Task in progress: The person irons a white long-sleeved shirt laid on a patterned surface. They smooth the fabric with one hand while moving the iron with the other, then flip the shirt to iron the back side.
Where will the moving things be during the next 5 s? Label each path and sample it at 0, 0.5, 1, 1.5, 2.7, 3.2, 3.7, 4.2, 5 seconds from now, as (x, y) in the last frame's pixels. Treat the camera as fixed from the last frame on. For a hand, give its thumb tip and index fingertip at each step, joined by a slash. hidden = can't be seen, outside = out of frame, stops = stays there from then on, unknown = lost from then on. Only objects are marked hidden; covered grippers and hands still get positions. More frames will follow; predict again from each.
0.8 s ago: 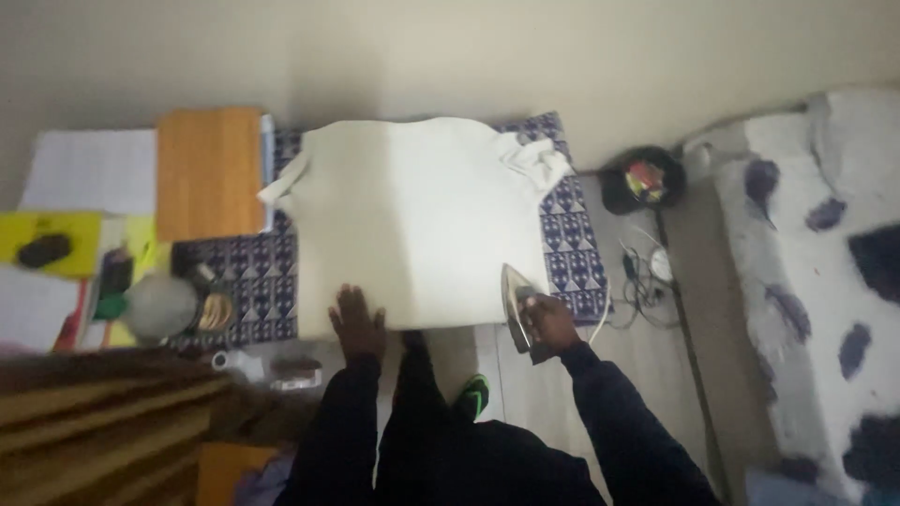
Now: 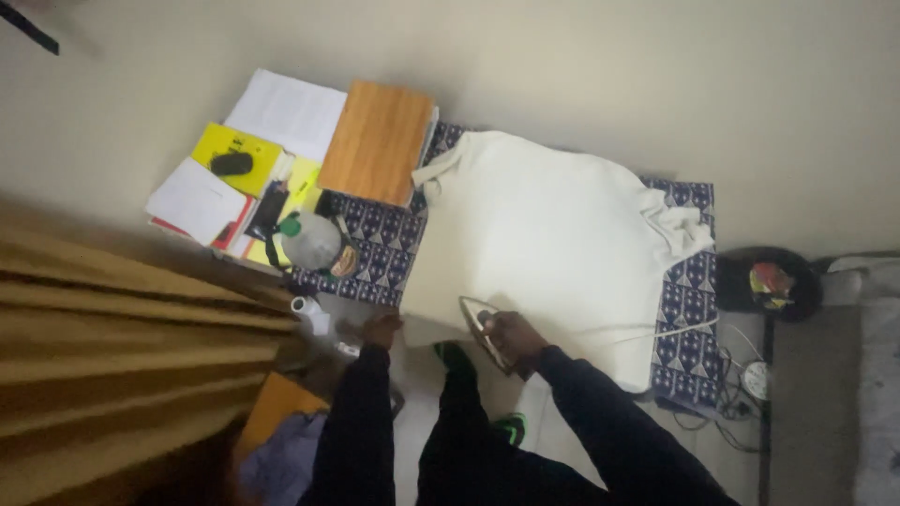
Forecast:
corded clothes iron: (488, 335) (462, 274) (461, 223) (499, 182) (546, 259) (599, 208) (599, 295) (642, 256) (636, 355)
left hand: (402, 312)/(403, 303) (399, 307)/(396, 309) (432, 239)/(433, 241) (479, 225)/(464, 195) (514, 222)/(499, 194) (558, 230)/(550, 197) (554, 239)/(549, 208) (587, 274)/(583, 237) (613, 290)/(620, 264)
right hand: (490, 333)/(488, 332) (464, 255)/(456, 260) (456, 225)/(458, 222) (500, 169)/(500, 175) (548, 250)/(553, 254) (608, 195)/(602, 200) (603, 285)/(599, 289) (651, 240)/(643, 249) (628, 352)/(634, 350)

